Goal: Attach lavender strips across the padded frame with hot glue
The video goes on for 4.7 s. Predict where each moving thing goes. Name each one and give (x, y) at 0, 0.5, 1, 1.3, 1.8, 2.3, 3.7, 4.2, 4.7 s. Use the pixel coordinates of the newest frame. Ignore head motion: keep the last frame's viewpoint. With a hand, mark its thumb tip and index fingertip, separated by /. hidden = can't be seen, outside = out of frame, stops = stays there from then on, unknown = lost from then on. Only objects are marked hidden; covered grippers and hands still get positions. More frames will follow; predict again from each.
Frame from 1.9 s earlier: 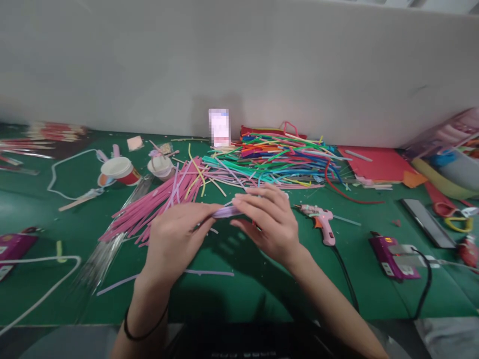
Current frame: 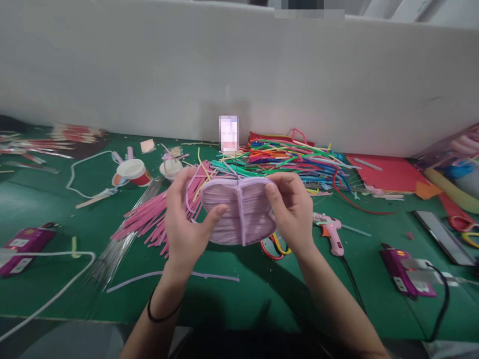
lavender guitar-shaped pipe-cleaner frame: (240, 210) (239, 224) (235, 233) (237, 225) (241, 232) (226, 237) (243, 215) stops
pink hot glue gun: (329, 228) (329, 228) (329, 228) (329, 228) (329, 228) (329, 228) (316, 215) (301, 217) (293, 214)
right hand: (268, 186)/(266, 183) (245, 199)/(245, 198) (250, 193)/(248, 203) (259, 204)/(251, 216) (272, 216)/(264, 219) (289, 222)/(285, 221) (304, 224)/(314, 226) (291, 227)/(301, 231) (283, 222)/(284, 223)

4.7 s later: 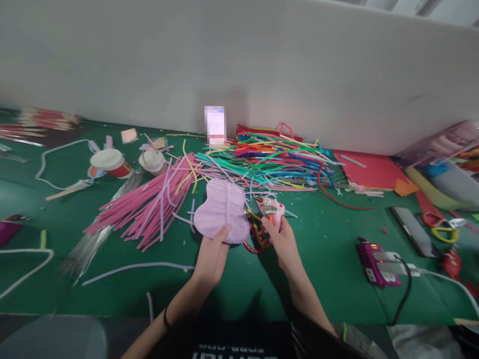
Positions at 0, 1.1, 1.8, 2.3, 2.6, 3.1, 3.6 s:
lavender guitar-shaped pipe-cleaner frame: (223, 212) (256, 178) (257, 179) (254, 178) (252, 176) (250, 173) (248, 170)
pink hot glue gun: (273, 209) (277, 197) (271, 194) (270, 196) (269, 197) stops
left hand: (230, 223)/(221, 207) (239, 171)/(241, 165) (240, 172)/(243, 168) (238, 169)/(239, 164) (235, 168)/(236, 162) (233, 165)/(232, 159) (231, 164)/(229, 156)
right hand: (263, 217)/(266, 218) (273, 209)/(279, 211) (271, 208)/(273, 208) (271, 209)/(273, 210) (270, 210)/(271, 212) (270, 213)/(271, 215) (273, 216)/(272, 216)

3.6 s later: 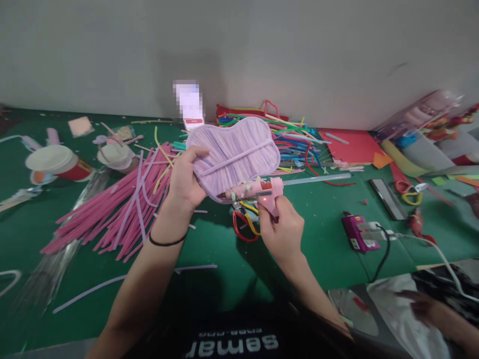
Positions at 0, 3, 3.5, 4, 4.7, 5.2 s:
lavender guitar-shaped pipe-cleaner frame: (233, 159) (226, 139) (225, 141) (224, 142) (217, 147) (216, 149)
pink hot glue gun: (259, 189) (265, 193) (265, 193) (268, 192) (282, 196) (263, 205)
left hand: (212, 153)/(209, 144) (194, 147)/(187, 146) unknown
right hand: (265, 206)/(263, 206) (268, 205)/(269, 210) (269, 207)/(270, 213) (275, 207)/(273, 210) (263, 206)/(266, 211) (257, 218)/(252, 222)

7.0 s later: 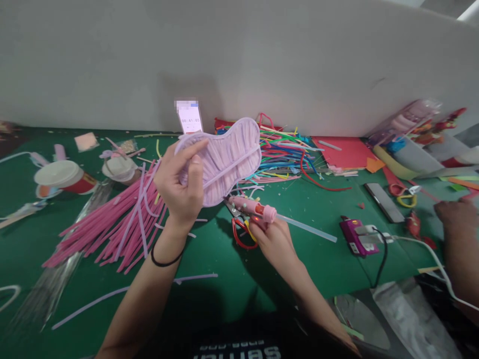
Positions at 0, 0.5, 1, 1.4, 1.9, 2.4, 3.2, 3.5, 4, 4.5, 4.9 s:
lavender guitar-shaped pipe-cleaner frame: (221, 162) (222, 163) (224, 165) (224, 167) (230, 187) (234, 210) stops
pink hot glue gun: (254, 209) (259, 206) (263, 202) (271, 201) (285, 195) (275, 204) (257, 203) (257, 202) (261, 198) (268, 194) (274, 193)
left hand: (197, 158)/(211, 142) (200, 159)/(214, 143) (202, 159)/(215, 145) (198, 156)/(212, 144) (209, 173)/(213, 164) (236, 207)/(237, 188) stops
right hand: (251, 221)/(239, 216) (254, 218)/(244, 210) (258, 214)/(251, 206) (262, 211)/(259, 211) (280, 208)/(291, 221) (276, 215)/(282, 205) (268, 210)/(266, 201) (268, 208)/(265, 200) (272, 202)/(269, 195) (282, 200)/(276, 193) (287, 199)/(282, 192)

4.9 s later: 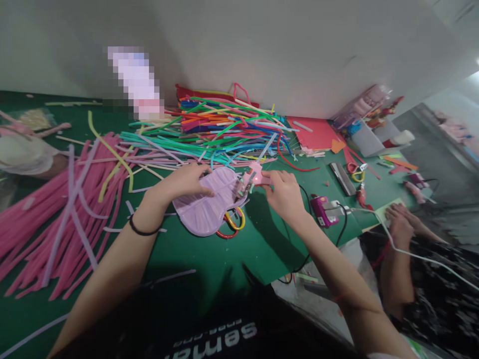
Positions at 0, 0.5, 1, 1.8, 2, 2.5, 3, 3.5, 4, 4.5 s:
lavender guitar-shaped pipe-cleaner frame: (207, 200) (208, 200) (198, 222) (214, 243) (214, 243) (214, 243) (214, 243) (216, 244) (217, 245) (218, 247)
pink hot glue gun: (252, 178) (258, 176) (266, 176) (253, 198) (249, 200) (246, 199) (246, 199) (248, 200) (251, 200) (254, 202)
left hand: (214, 196)/(212, 177) (215, 195)/(211, 176) (199, 210)/(176, 182) (210, 201)/(208, 198) (209, 200)/(206, 199) (207, 200)/(204, 200) (206, 200)/(204, 200) (204, 201)/(201, 202) (200, 205)/(195, 208) (197, 207)/(192, 210)
right hand: (266, 184)/(261, 177) (272, 183)/(268, 175) (262, 185)/(267, 183) (251, 208)/(255, 205) (249, 209)/(252, 204) (247, 209)/(250, 205) (248, 209)/(252, 203) (250, 210)/(253, 202) (251, 210)/(254, 206) (255, 212)/(256, 208)

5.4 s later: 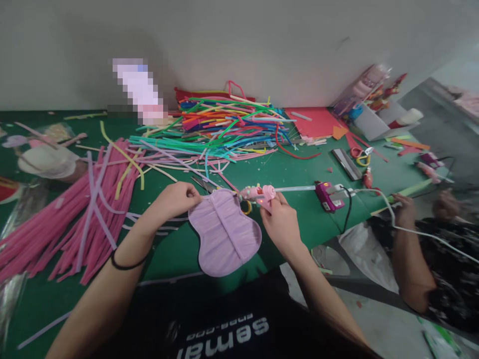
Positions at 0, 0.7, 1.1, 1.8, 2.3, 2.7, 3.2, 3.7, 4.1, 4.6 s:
lavender guitar-shaped pipe-cleaner frame: (224, 232) (224, 232) (224, 233) (224, 232) (224, 233) (220, 227) (197, 222) (177, 225) (191, 252) (206, 244)
pink hot glue gun: (260, 195) (262, 200) (262, 195) (261, 196) (262, 203) (268, 197) (278, 174) (281, 176) stops
left hand: (201, 199)/(197, 203) (200, 200)/(196, 204) (199, 202)/(196, 205) (199, 202)/(196, 205) (199, 202)/(195, 206) (199, 197)/(194, 198) (189, 181)/(185, 183) (152, 177)/(152, 186) (185, 197)/(184, 197) (159, 191)/(157, 190)
right hand: (266, 207)/(264, 203) (269, 211)/(267, 207) (263, 203)/(267, 200) (263, 204)/(265, 203) (267, 209)/(266, 211) (265, 208)/(271, 202) (276, 179)/(282, 182) (253, 220)/(244, 214) (242, 285)/(243, 283) (248, 294)/(246, 291)

